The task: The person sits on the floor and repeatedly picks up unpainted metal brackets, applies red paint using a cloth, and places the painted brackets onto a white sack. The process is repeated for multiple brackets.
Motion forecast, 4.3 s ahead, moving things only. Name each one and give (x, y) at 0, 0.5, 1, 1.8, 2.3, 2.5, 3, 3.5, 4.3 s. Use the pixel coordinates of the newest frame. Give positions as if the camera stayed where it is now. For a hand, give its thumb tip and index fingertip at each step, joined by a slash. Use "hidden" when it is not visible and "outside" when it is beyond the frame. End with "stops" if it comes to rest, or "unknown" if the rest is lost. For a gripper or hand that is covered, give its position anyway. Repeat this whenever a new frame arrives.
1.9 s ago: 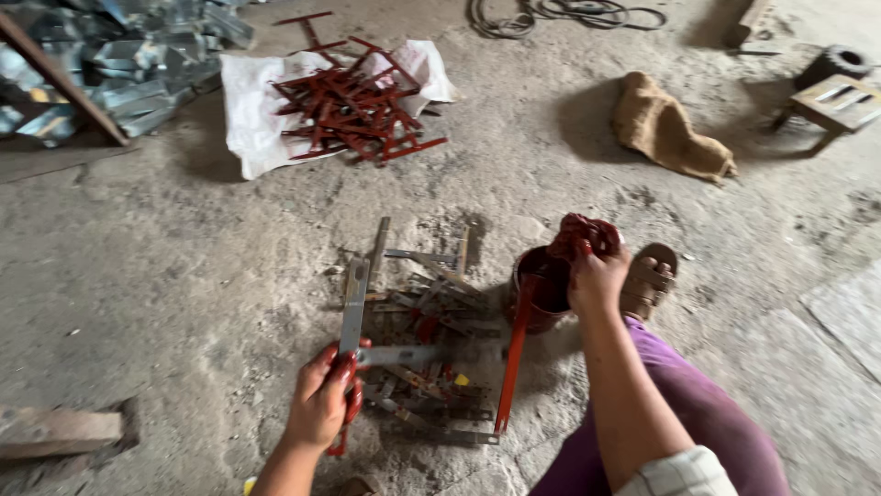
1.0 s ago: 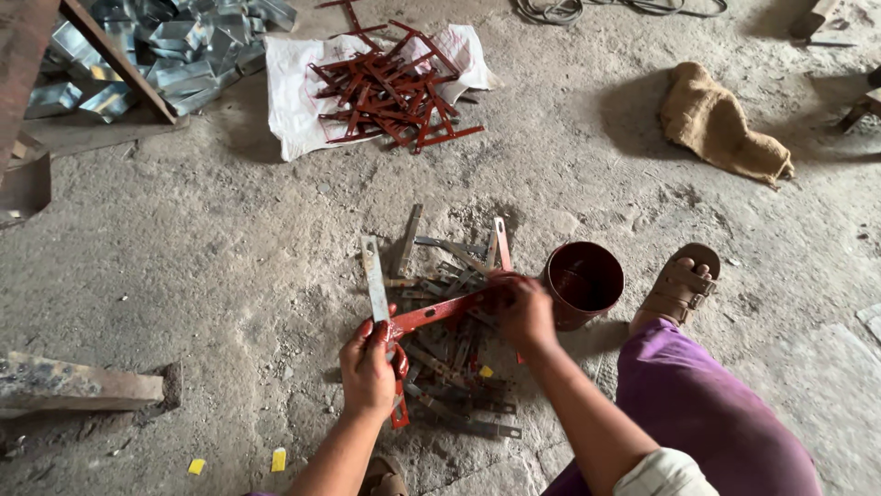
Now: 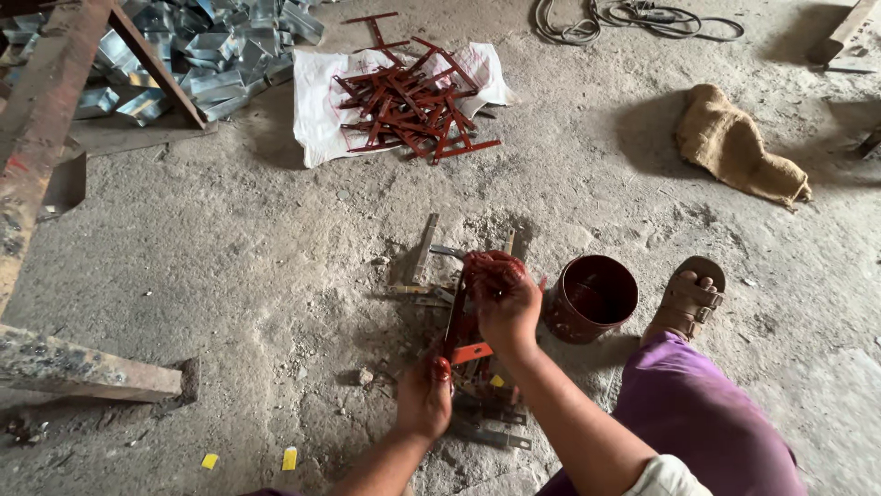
paint-soaked red cloth: (493, 271) (480, 273) (435, 340) (470, 412) (532, 319) (532, 318) (458, 338) (456, 341) (441, 372)
H-shaped metal bracket: (471, 353) (465, 343) (473, 316) (414, 303) (428, 355) (414, 364) (469, 338) (479, 339) (464, 314)
left hand: (445, 361)/(449, 338) (448, 355)/(451, 332) (412, 322)/(426, 316) (378, 310)/(381, 307) (406, 346)/(423, 343) (383, 346)/(357, 350) (439, 372)/(450, 329) (429, 345)/(452, 345) (415, 320)/(428, 316)
right hand: (473, 281)/(478, 265) (468, 287)/(475, 271) (436, 353)/(423, 340) (477, 425)/(458, 428) (528, 323)/(533, 302) (525, 322)/(530, 305) (451, 334)/(452, 322) (446, 348)/(444, 331) (432, 370)/(427, 351)

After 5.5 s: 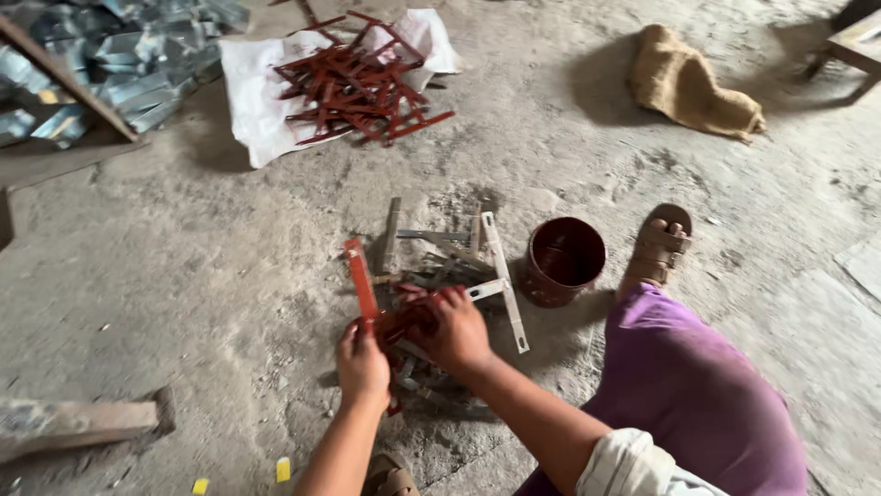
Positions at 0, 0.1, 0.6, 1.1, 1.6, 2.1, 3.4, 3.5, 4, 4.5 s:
paint-soaked red cloth: (416, 318) (461, 297) (427, 311) (506, 276) (494, 304) (495, 269) (549, 278) (547, 280) (592, 312) (566, 272)
H-shaped metal bracket: (440, 306) (424, 306) (432, 308) (421, 319) (389, 285) (397, 287) hidden hidden hidden hidden
left hand: (363, 323)/(360, 319) (358, 323)/(369, 321) (354, 328)/(368, 328) (343, 325)/(360, 327) (303, 316)/(315, 328) (309, 320)/(328, 316) (355, 179)/(364, 173) (356, 218)/(369, 211) (344, 286)/(352, 288) (355, 324)/(358, 331)
right hand: (417, 330)/(425, 302) (454, 311)/(468, 295) (421, 329)/(415, 288) (494, 287)/(496, 265) (489, 310)/(491, 291) (479, 281)/(478, 266) (550, 260)/(547, 241) (547, 267)/(540, 244) (609, 308)/(598, 271) (559, 273)/(572, 229)

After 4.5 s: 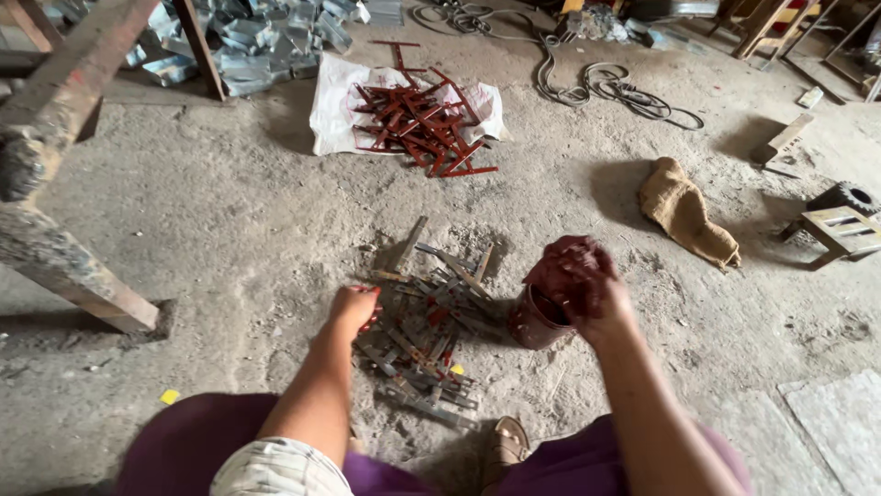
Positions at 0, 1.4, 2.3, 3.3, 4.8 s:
paint-soaked red cloth: (571, 273) (535, 269) (505, 258) (529, 233) (493, 252)
H-shaped metal bracket: hidden (447, 264) (407, 205) (417, 224) (465, 257)
left hand: (379, 289)/(378, 297) (400, 260)/(404, 263) (340, 202)/(350, 208) (351, 223)/(360, 228) (424, 257)/(432, 251)
right hand: (568, 268)/(583, 246) (525, 273)/(526, 260) (495, 268)/(491, 255) (526, 234)/(521, 224) (492, 252)/(493, 248)

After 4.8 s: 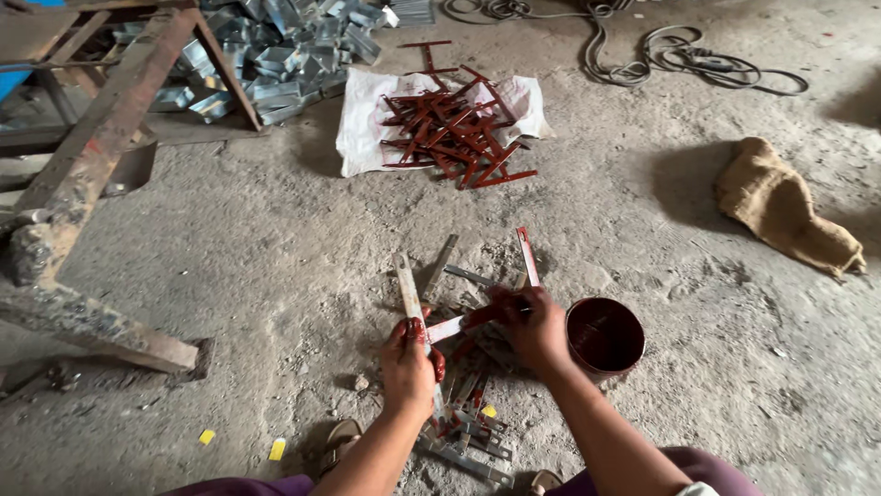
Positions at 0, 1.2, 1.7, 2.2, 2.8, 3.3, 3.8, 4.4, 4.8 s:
paint-soaked red cloth: (509, 306) (531, 267) (455, 351) (443, 357) (487, 377) (546, 344) (499, 358) (457, 355) (524, 268)
H-shaped metal bracket: (471, 320) (493, 377) (451, 376) (467, 331) (420, 319) (445, 392) (437, 390) (477, 363) (457, 356)
left hand: (420, 324)/(432, 313) (464, 364)/(467, 363) (432, 345)/(448, 348) (411, 337)/(426, 336) (372, 326)/(385, 329) (436, 394)/(455, 394) (422, 385)/(424, 380) (433, 353)/(449, 349) (447, 374)/(448, 375)
right hand: (508, 307)/(510, 300) (530, 261)/(539, 258) (455, 356)/(455, 345) (441, 361)/(437, 351) (489, 400)/(476, 399) (542, 350)/(544, 336) (501, 368)/(496, 351) (446, 355)/(447, 348) (519, 266)/(525, 259)

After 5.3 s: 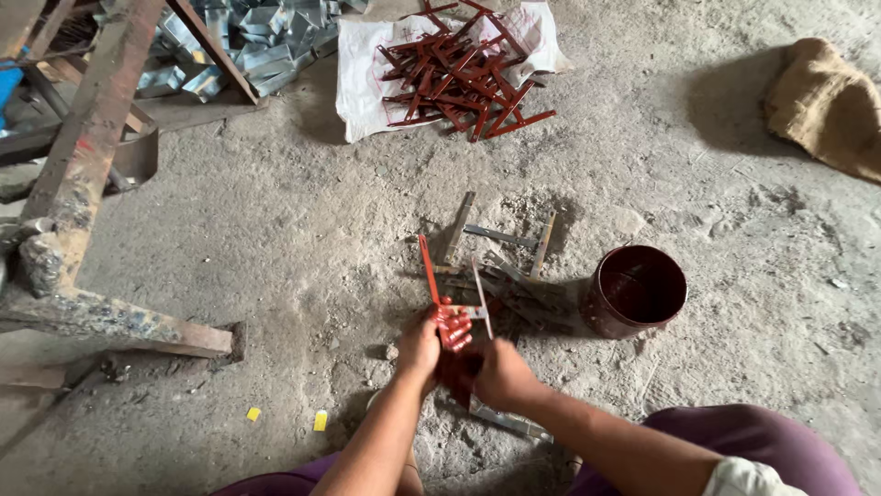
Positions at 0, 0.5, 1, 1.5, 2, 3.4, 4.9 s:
paint-soaked red cloth: (461, 372) (453, 387) (460, 309) (488, 293) (588, 247) (520, 303) (662, 201)
H-shaped metal bracket: (465, 313) (458, 278) (504, 292) (474, 285) (457, 277) (403, 254) hidden
left hand: (438, 306)/(450, 304) (395, 292)/(414, 286) (429, 303)/(451, 297) (405, 302)/(424, 310) (374, 292)/(394, 307) (320, 280)/(343, 291) (414, 291)/(423, 289)
right hand: (456, 368)/(456, 356) (450, 407)/(441, 400) (451, 321)/(441, 303) (480, 300)/(468, 285) (580, 258)/(578, 240) (523, 309)/(517, 303) (667, 178)/(662, 163)

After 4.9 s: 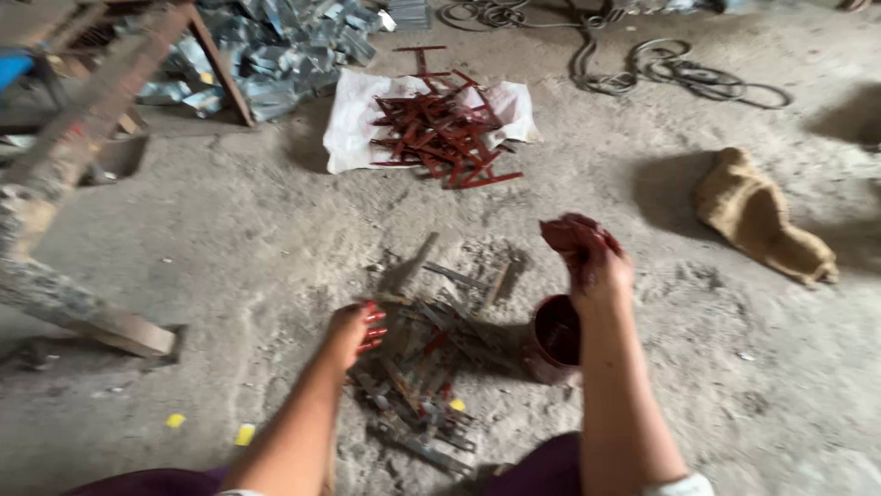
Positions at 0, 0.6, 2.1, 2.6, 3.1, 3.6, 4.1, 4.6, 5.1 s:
paint-soaked red cloth: (577, 242) (599, 287) (579, 357) (570, 351) (581, 346) (585, 344) (593, 334) (594, 346) (572, 308)
H-shaped metal bracket: hidden hidden (425, 336) (385, 336) (392, 365) (399, 367) (403, 370) (404, 368) (407, 336)
left hand: (366, 303)/(375, 303) (397, 359)/(398, 372) (392, 334)/(401, 337) (336, 338)/(345, 341) (360, 367)/(365, 361) (366, 364)/(366, 376) (367, 372)/(370, 373) (373, 372)/(373, 373) (361, 340)/(374, 346)
right hand: (581, 224)/(579, 212) (612, 258)/(597, 274) (553, 374)/(558, 378) (558, 338)/(558, 341) (575, 333)/(572, 331) (579, 333)/(575, 331) (592, 329)/(593, 327) (591, 350)/(594, 341) (559, 306)/(576, 304)

